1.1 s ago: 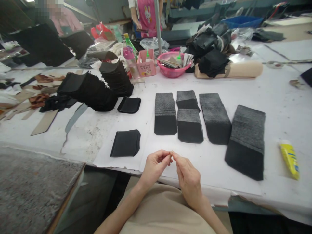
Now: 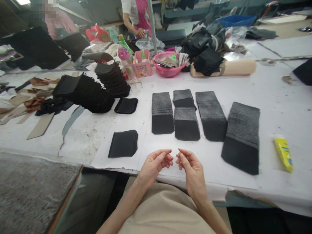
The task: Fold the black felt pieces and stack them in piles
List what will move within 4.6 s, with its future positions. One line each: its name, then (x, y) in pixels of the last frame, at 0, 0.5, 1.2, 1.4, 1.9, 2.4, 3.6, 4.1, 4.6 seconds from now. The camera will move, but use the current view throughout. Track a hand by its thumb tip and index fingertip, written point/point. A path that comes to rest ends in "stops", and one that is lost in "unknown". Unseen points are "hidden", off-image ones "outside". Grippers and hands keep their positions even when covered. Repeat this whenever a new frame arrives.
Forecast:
left hand: (166, 152)/(171, 151) (163, 150)/(173, 154) (168, 155)/(176, 156) (168, 155)/(175, 157) (160, 148)/(170, 151) (170, 155)/(169, 157) (161, 148)/(168, 150) (159, 147)/(169, 149) (161, 148)/(176, 154)
right hand: (182, 154)/(180, 151) (178, 156)/(176, 153) (177, 155)/(177, 158) (176, 156)/(176, 160) (176, 156)/(175, 161) (172, 158)/(169, 158) (178, 154)/(176, 152) (178, 154)/(176, 152) (182, 153)/(180, 155)

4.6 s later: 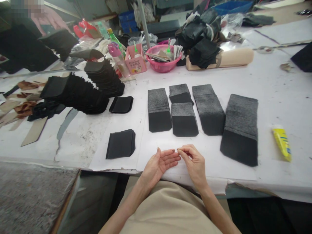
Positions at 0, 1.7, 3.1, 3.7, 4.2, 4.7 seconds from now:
left hand: (159, 147)/(175, 152) (142, 142)/(160, 134) (160, 145)/(161, 145) (164, 149)/(163, 153) (173, 142)/(177, 140) (176, 137)/(181, 133)
right hand: (180, 150)/(179, 152) (233, 171)/(248, 157) (268, 162)/(274, 154) (182, 138)/(179, 133) (180, 136)/(180, 134) (188, 130)/(187, 129)

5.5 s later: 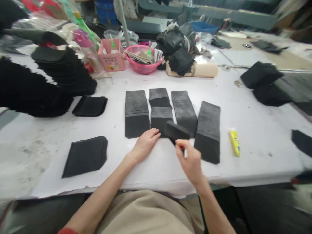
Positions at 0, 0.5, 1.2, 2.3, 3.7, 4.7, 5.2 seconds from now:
black felt piece: (177, 132) (150, 165) stops
left hand: (156, 139)/(160, 135) (146, 159)/(147, 160) (141, 156)/(144, 155) (141, 156)/(146, 153) (140, 160)/(148, 152) (142, 159)/(153, 151) (136, 161)/(142, 155)
right hand: (180, 147)/(177, 145) (143, 184)/(145, 184) (154, 153)/(154, 151) (155, 155)/(150, 153) (159, 155)/(155, 153) (164, 155)/(157, 151) (164, 152)/(160, 149)

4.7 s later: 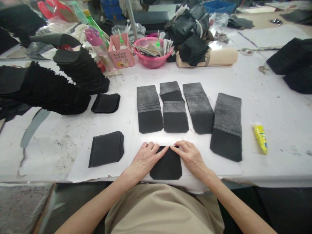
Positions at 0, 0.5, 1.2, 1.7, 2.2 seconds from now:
black felt piece: (166, 162) (166, 162) (147, 162) (109, 147) (106, 148)
left hand: (157, 154)/(167, 146) (152, 156)/(156, 150) (141, 150)/(143, 150) (96, 146)/(93, 141) (142, 136)/(144, 128)
right hand: (179, 151)/(172, 146) (179, 148)/(175, 144) (165, 140)/(165, 142) (153, 131)/(150, 128) (160, 124)/(158, 122)

